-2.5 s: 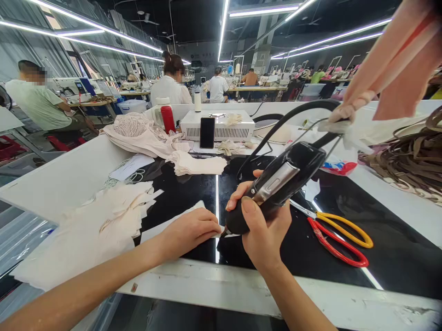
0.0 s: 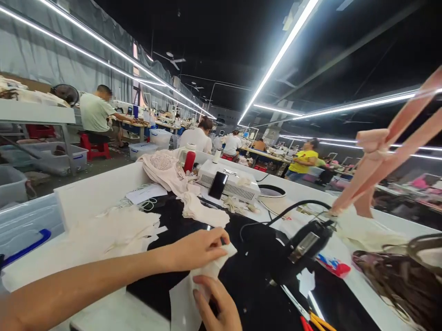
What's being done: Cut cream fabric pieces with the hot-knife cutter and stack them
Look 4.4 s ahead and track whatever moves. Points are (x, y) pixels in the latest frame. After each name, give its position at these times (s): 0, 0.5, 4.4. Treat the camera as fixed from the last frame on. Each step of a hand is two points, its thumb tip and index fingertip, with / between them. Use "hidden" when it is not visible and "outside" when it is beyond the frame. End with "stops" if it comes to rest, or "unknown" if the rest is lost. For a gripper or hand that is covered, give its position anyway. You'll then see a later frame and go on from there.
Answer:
cream fabric piece: (197, 283) (202, 220) (198, 209)
left hand: (224, 252)/(226, 247) (197, 201)/(200, 195) (176, 262)/(177, 261)
right hand: (195, 284)/(191, 281) (213, 223)/(211, 223) (173, 265)/(177, 287)

